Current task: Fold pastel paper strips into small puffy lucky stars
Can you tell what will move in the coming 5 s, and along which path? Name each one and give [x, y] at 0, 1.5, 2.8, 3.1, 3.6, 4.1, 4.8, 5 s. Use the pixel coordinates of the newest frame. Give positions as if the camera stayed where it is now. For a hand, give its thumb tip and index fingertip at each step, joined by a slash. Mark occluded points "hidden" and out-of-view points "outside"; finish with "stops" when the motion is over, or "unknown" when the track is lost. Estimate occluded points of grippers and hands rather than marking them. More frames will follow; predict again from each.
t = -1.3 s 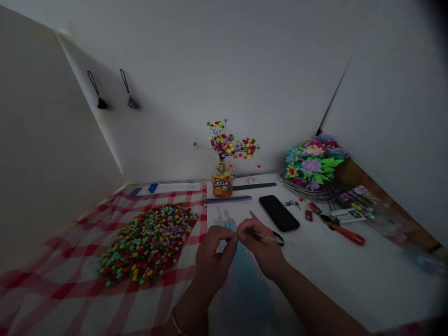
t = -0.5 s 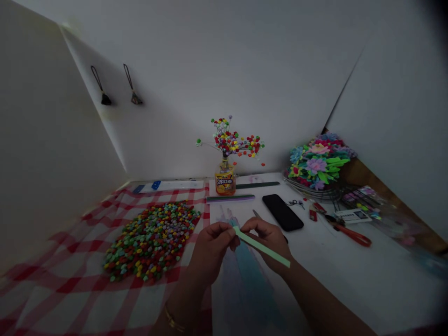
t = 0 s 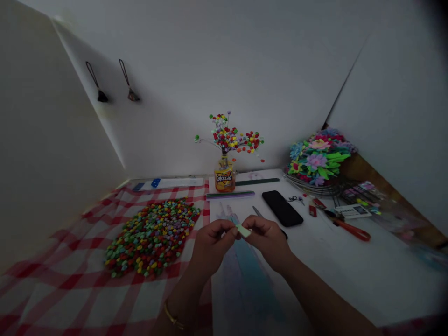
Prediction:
light green paper strip: [243, 231] [251, 219] [255, 221] [255, 221] [256, 223] [255, 246] [234, 224] [235, 220]
left hand: [237, 230]/[236, 234] [242, 236]/[240, 236] [242, 231]/[241, 227] [239, 231]/[236, 220] [240, 231]/[239, 230] [234, 231]/[234, 238] [236, 229]/[236, 235] [238, 229]/[238, 234]
right hand: [242, 231]/[243, 234] [248, 226]/[252, 233] [245, 227]/[247, 229] [244, 228]/[243, 226] [245, 227]/[242, 229] [246, 237]/[236, 237] [242, 230]/[242, 233] [243, 228]/[244, 232]

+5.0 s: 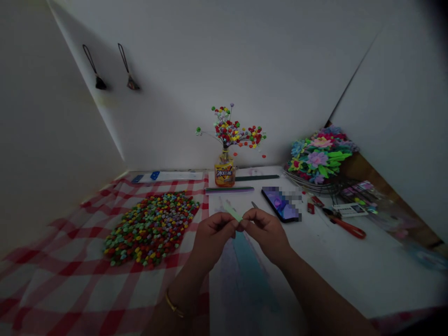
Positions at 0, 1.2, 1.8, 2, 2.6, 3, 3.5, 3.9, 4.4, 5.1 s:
light green paper strip: [234, 214] [246, 218] [248, 217] [248, 217] [245, 221] [255, 220] [244, 227] [237, 218] [234, 228] [238, 223]
left hand: [238, 223]/[237, 227] [240, 228]/[239, 226] [241, 227]/[241, 223] [241, 226]/[241, 222] [237, 225]/[238, 226] [236, 221]/[238, 226] [233, 221]/[232, 225] [236, 223]/[237, 227] [240, 235]/[241, 225] [237, 228]/[234, 218]

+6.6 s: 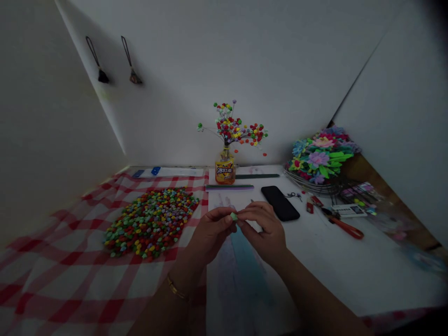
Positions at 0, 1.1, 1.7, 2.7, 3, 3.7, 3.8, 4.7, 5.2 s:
light green paper strip: [234, 217] [236, 223] [236, 221] [239, 232] [238, 229] [244, 215] [245, 215] [243, 216] [241, 222]
left hand: [233, 218]/[233, 212] [235, 226]/[236, 219] [238, 227]/[238, 220] [237, 233]/[242, 233] [236, 231]/[242, 231] [241, 225]/[236, 219] [241, 223]/[235, 219] [238, 218]/[237, 218] [238, 220]/[237, 215]
right hand: [241, 221]/[238, 219] [241, 224]/[242, 224] [240, 223]/[242, 222] [242, 226]/[242, 226] [241, 224]/[243, 228] [243, 216]/[245, 222] [243, 216]/[244, 221] [242, 215]/[240, 220] [244, 219]/[240, 220]

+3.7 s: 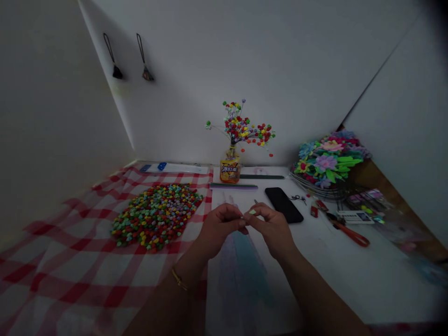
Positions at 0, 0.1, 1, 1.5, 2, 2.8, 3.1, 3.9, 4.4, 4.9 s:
light green paper strip: [249, 214] [249, 213] [247, 214] [245, 220] [240, 215] [242, 218] [242, 219] [239, 212] [239, 212] [242, 221]
left hand: [245, 223]/[240, 217] [245, 221]/[239, 217] [242, 216]/[241, 216] [242, 218]/[241, 213] [239, 218]/[238, 211] [241, 221]/[239, 212] [242, 224]/[240, 215] [239, 217]/[238, 208] [238, 217]/[236, 208] [243, 227]/[243, 218]
right hand: [247, 215]/[249, 221] [247, 215]/[248, 219] [246, 214]/[244, 218] [249, 217]/[244, 218] [247, 217]/[247, 219] [246, 219]/[249, 223] [246, 220]/[248, 224] [246, 217]/[242, 213] [245, 218]/[243, 211] [245, 222]/[245, 228]

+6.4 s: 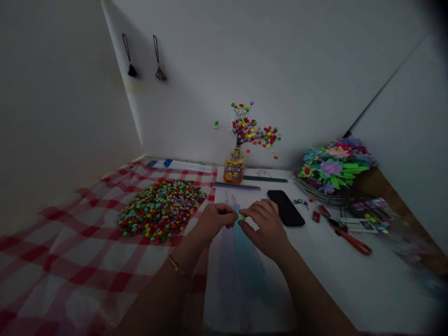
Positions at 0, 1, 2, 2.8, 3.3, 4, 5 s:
left hand: [238, 217]/[238, 219] [241, 214]/[237, 218] [245, 218]/[245, 212] [244, 215]/[245, 212] [242, 210]/[239, 212] [243, 212]/[242, 212] [243, 213]/[242, 215]
right hand: [243, 219]/[240, 214] [243, 219]/[243, 218] [248, 213]/[248, 217] [247, 214]/[247, 216] [245, 210]/[244, 213] [250, 211]/[247, 214] [249, 215]/[247, 216]

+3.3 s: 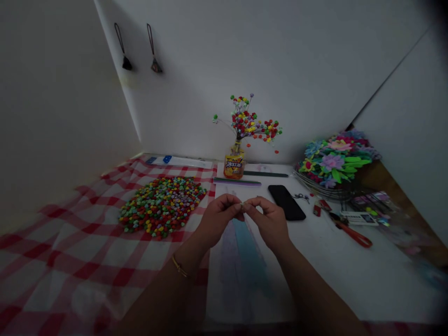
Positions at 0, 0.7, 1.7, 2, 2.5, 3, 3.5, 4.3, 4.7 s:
light green paper strip: [243, 205] [245, 205] [247, 207] [249, 211] [250, 213] [249, 210] [248, 210] [249, 211] [247, 207]
left hand: [242, 205]/[240, 207] [243, 207]/[242, 207] [244, 208]/[242, 209] [246, 212]/[244, 211] [248, 214]/[249, 210] [246, 212]/[246, 206] stops
right hand: [246, 205]/[245, 208] [250, 206]/[248, 209] [250, 210]/[248, 211] [253, 211]/[251, 212] [261, 212]/[253, 214] [256, 213]/[254, 211] [255, 212]/[254, 213] [254, 210]/[255, 211] [255, 212]/[249, 203]

